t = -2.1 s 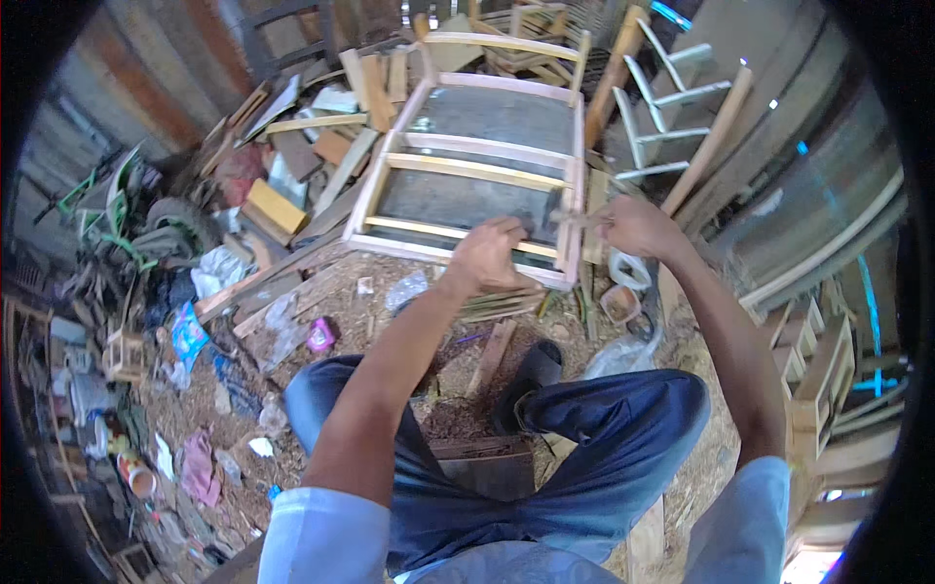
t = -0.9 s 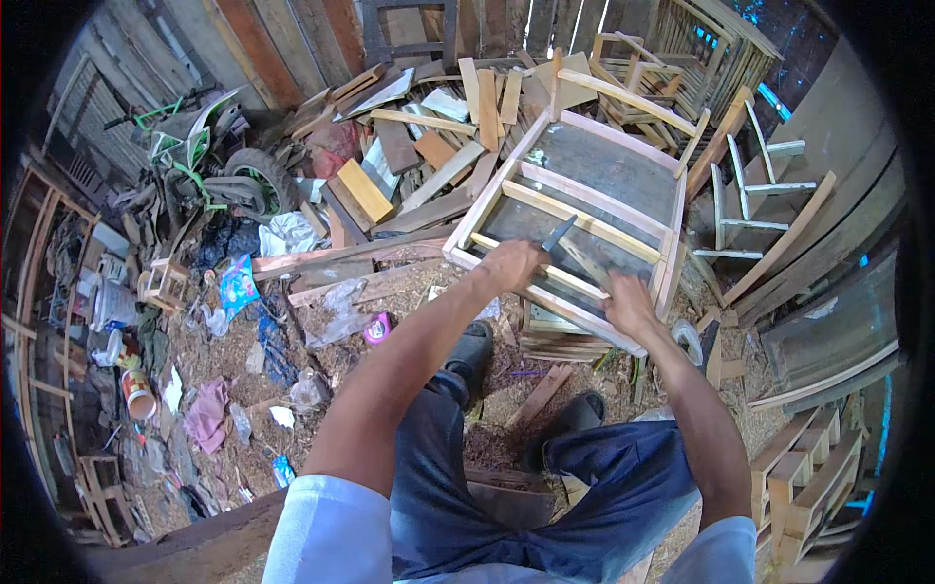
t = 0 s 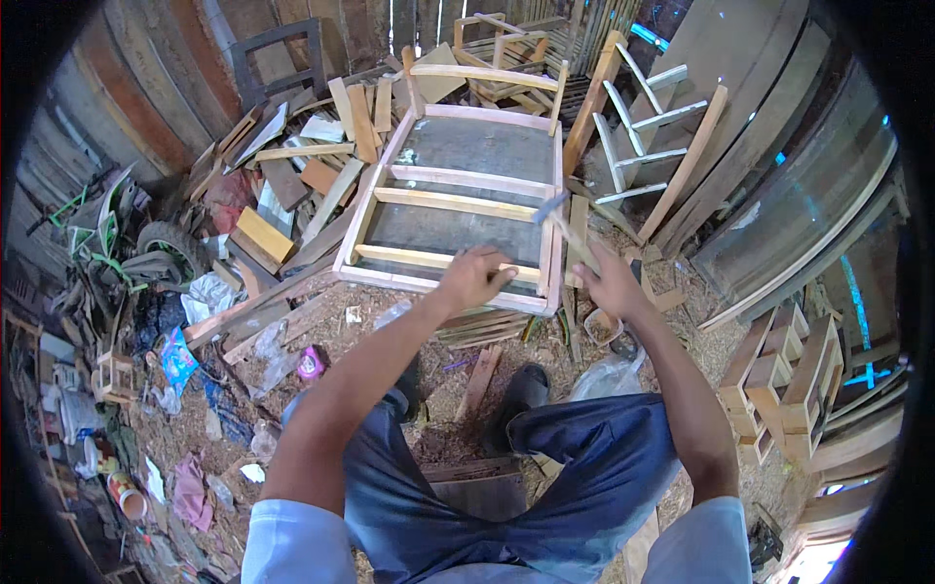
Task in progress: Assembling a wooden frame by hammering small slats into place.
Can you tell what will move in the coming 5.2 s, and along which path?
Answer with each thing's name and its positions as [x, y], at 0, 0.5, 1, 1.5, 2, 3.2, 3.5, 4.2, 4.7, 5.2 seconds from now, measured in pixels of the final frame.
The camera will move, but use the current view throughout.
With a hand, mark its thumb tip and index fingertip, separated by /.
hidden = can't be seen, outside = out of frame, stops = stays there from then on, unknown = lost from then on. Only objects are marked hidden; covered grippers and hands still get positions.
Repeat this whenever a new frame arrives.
hammer with wooden handle: [568, 232] [572, 268] [537, 246] [375, 206] [379, 190] [423, 240] [410, 240] [412, 239] [554, 225] [555, 245]
left hand: [509, 274]/[501, 262] [515, 271]/[505, 265] [457, 259]/[447, 243] [359, 239]/[356, 244] [361, 240]/[359, 248] [370, 244]/[370, 253] [372, 244]/[370, 251] [372, 246]/[370, 254] [512, 270]/[505, 247] [507, 276]/[504, 263]
right hand: [578, 264]/[585, 251] [595, 297]/[601, 290] [562, 277]/[563, 260] [400, 236]/[413, 229] [402, 220]/[413, 215] [436, 236]/[454, 250] [431, 236]/[446, 246] [428, 235]/[442, 240] [574, 237]/[585, 238] [579, 243]/[591, 246]

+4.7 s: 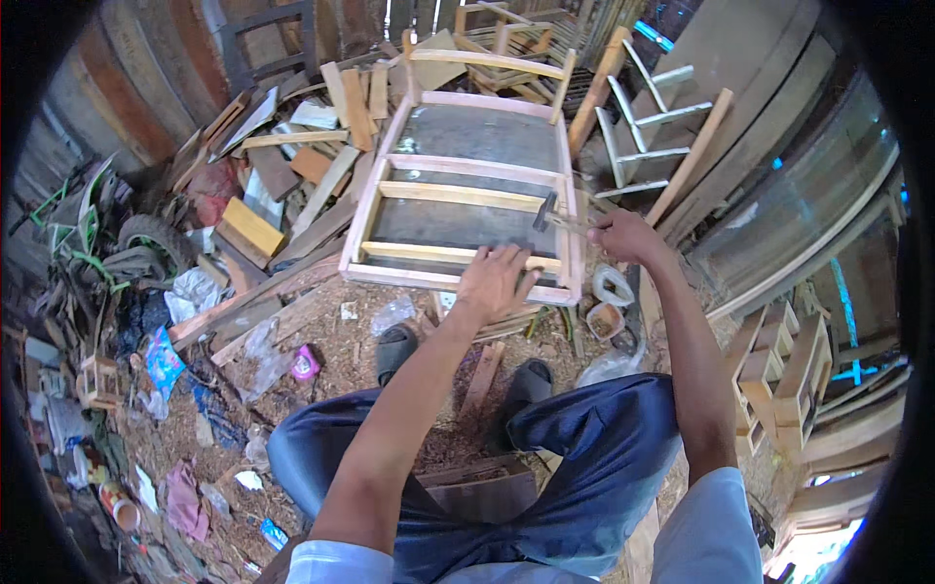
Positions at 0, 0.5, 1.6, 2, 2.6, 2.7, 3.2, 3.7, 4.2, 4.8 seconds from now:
hammer with wooden handle: [567, 222] [569, 243] [585, 249] [577, 274] [579, 239] [578, 250] [574, 238] [580, 260] [590, 277] [621, 205]
left hand: [526, 268]/[517, 244] [520, 274]/[515, 260] [524, 269]/[518, 264] [518, 265]/[511, 255] [454, 206]/[465, 185] [459, 202]/[467, 187] [473, 206]/[472, 180] [455, 257]/[467, 202] [341, 280]/[327, 239] [376, 271]/[362, 210]
right hand: [588, 235]/[598, 236] [595, 241]/[605, 245] [608, 295]/[611, 285] [604, 307]/[609, 296] [558, 238]/[560, 243] [562, 236]/[557, 242] [568, 230]/[558, 229] [570, 232]/[564, 236] [575, 258]/[569, 260] [604, 202]/[597, 197]

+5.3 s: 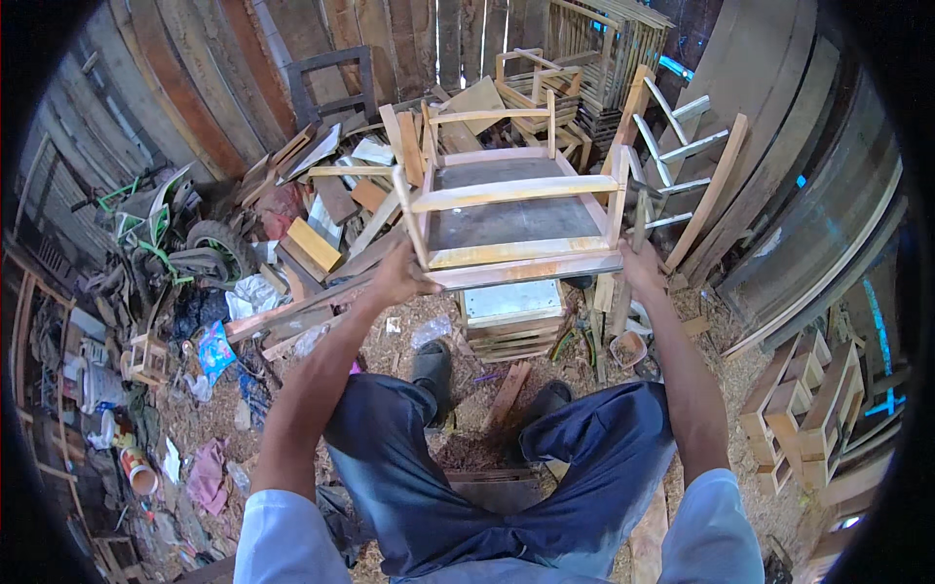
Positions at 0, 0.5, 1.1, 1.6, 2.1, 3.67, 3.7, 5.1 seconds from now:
hammer with wooden handle: [638, 226] [581, 273] [511, 263] [506, 268] [506, 281] [618, 236] stops
left hand: [438, 289]/[425, 241] [493, 289]/[472, 249] [482, 291]/[465, 250] [479, 293]/[466, 254] [481, 292]/[465, 253] [427, 251]/[428, 245] [422, 250]/[425, 243] [426, 239]/[419, 241]
right hand: [621, 241]/[624, 242] [591, 300]/[600, 298] [532, 290]/[540, 286] [528, 297]/[534, 293] [527, 303]/[534, 303] [608, 241]/[612, 235] [606, 243]/[611, 237] [597, 240]/[607, 249]

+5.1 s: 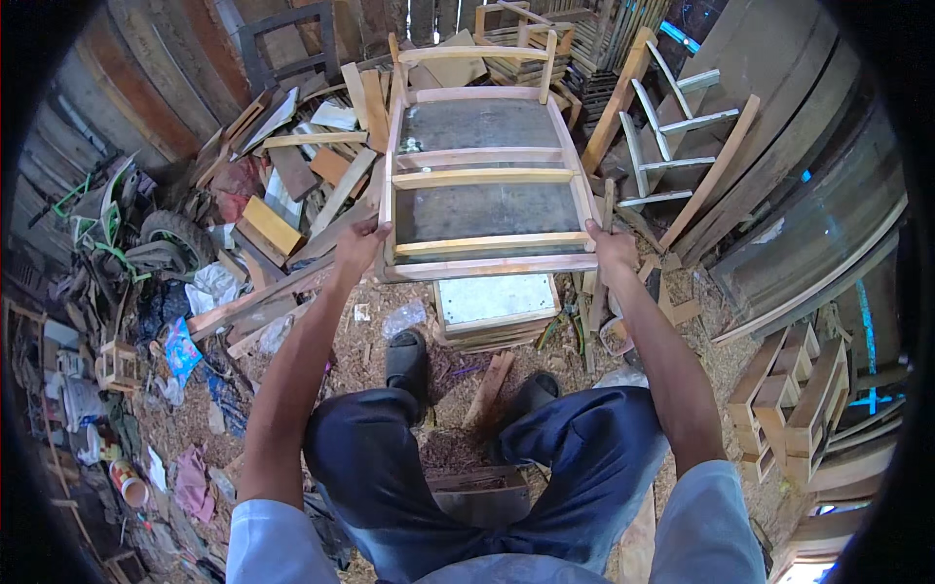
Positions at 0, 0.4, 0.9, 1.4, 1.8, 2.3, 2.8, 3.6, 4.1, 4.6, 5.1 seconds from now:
wooden frame with dark panel and folding legs: [482, 164] [474, 163] [492, 176] [490, 174] [489, 174] [491, 173] [480, 148] [478, 177] stops
hammer with wooden handle: [608, 213] [602, 213] [616, 239] [607, 242] [606, 242] [619, 249] [615, 248] [608, 249] [596, 231] [585, 213] [591, 217]
left hand: [387, 226]/[380, 227] [386, 230]/[378, 229] [393, 263]/[382, 245] [391, 255]/[378, 233] [389, 257]/[376, 250] [388, 227]/[388, 236] [344, 231]/[358, 239] [349, 236]/[355, 245] [387, 243]/[363, 226] [386, 244]/[372, 237] [384, 249]/[380, 226]
right hand: [587, 224]/[597, 232] [584, 219]/[590, 221] [595, 246]/[599, 243] [588, 244]/[587, 243] [589, 244]/[590, 243] [598, 248]/[599, 247] [593, 261]/[598, 243] [587, 264]/[591, 251] [592, 253]/[599, 238] [576, 251]/[598, 231] [580, 254]/[591, 230]

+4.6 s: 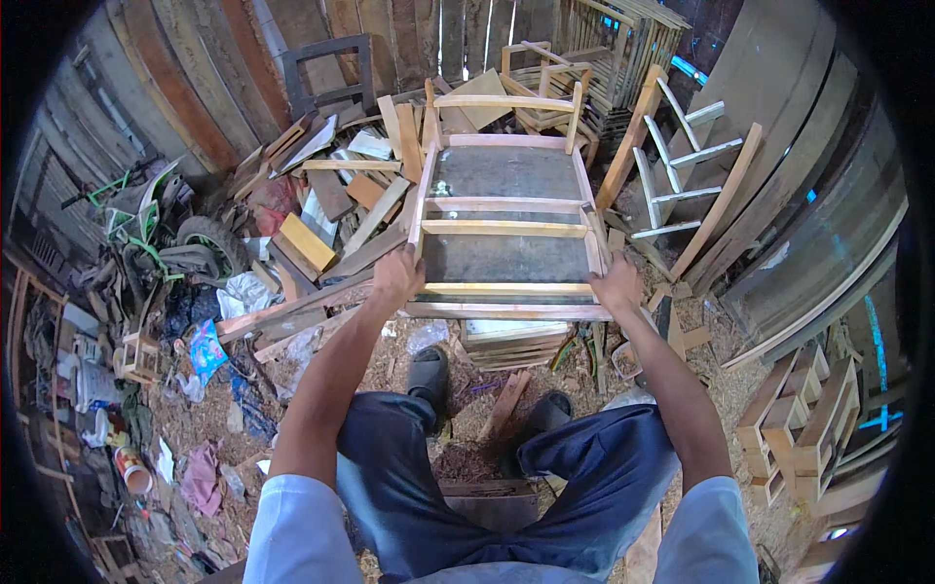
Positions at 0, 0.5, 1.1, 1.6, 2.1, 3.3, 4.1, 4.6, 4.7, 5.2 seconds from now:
wooden frame with dark panel and folding legs: [505, 209] [507, 213] [508, 215] [516, 227] [517, 231] [511, 228] [524, 229] stops
hammer with wooden handle: [600, 241] [606, 244] [626, 262] [617, 250] [619, 252] [630, 311] [614, 299] [612, 291] [613, 296] [619, 319]
left hand: [423, 263]/[409, 256] [421, 267]/[418, 248] [418, 287]/[414, 255] [412, 296]/[407, 256] [407, 296]/[405, 283] [400, 292]/[401, 279] [391, 290]/[390, 293] [387, 279]/[383, 275] [392, 287]/[392, 280] [401, 301]/[402, 279]
right hand: [592, 275]/[613, 258] [595, 278]/[606, 257] [612, 267]/[612, 263] [597, 310]/[615, 259] [597, 310]/[622, 258] [602, 324]/[607, 297] [591, 312]/[592, 305] [591, 289]/[587, 294] [592, 291]/[589, 298] [604, 303]/[597, 304]

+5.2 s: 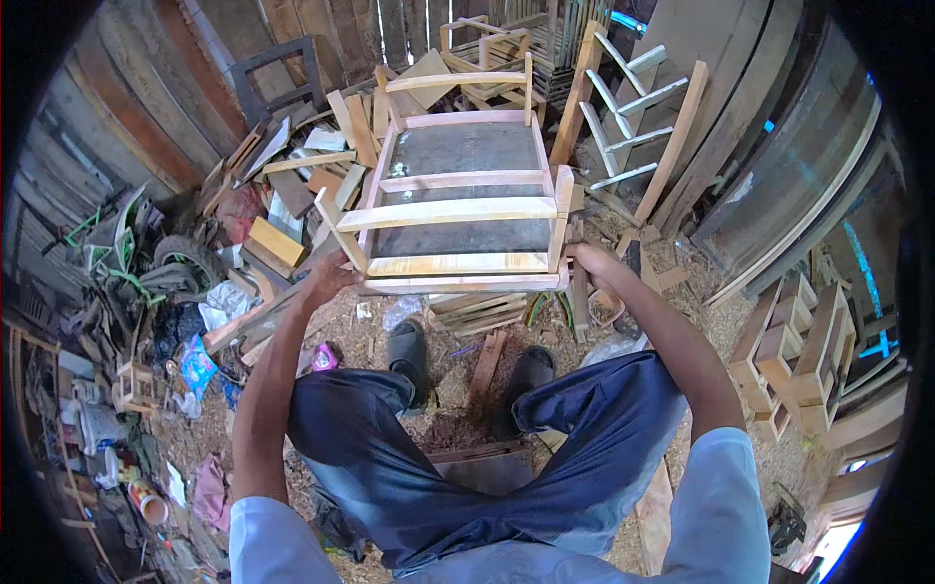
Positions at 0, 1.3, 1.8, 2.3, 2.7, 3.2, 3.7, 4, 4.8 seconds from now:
hammer with wooden handle: [577, 263] [577, 241] [579, 258] [577, 242] [583, 228] [547, 246] [531, 225] stops
left hand: [359, 277]/[358, 257] [340, 243]/[340, 231] [358, 254]/[346, 245] [358, 255]/[351, 253] [372, 247]/[356, 249] [476, 273]/[471, 247] [496, 271]/[489, 250] [496, 274]/[485, 258] [492, 269]/[492, 247]
right hand: [558, 249]/[553, 252] [562, 241]/[559, 243] [556, 262]/[564, 241] [549, 247]/[555, 245] [552, 241]/[573, 243] [566, 266]/[569, 254] [544, 262]/[555, 238] stops

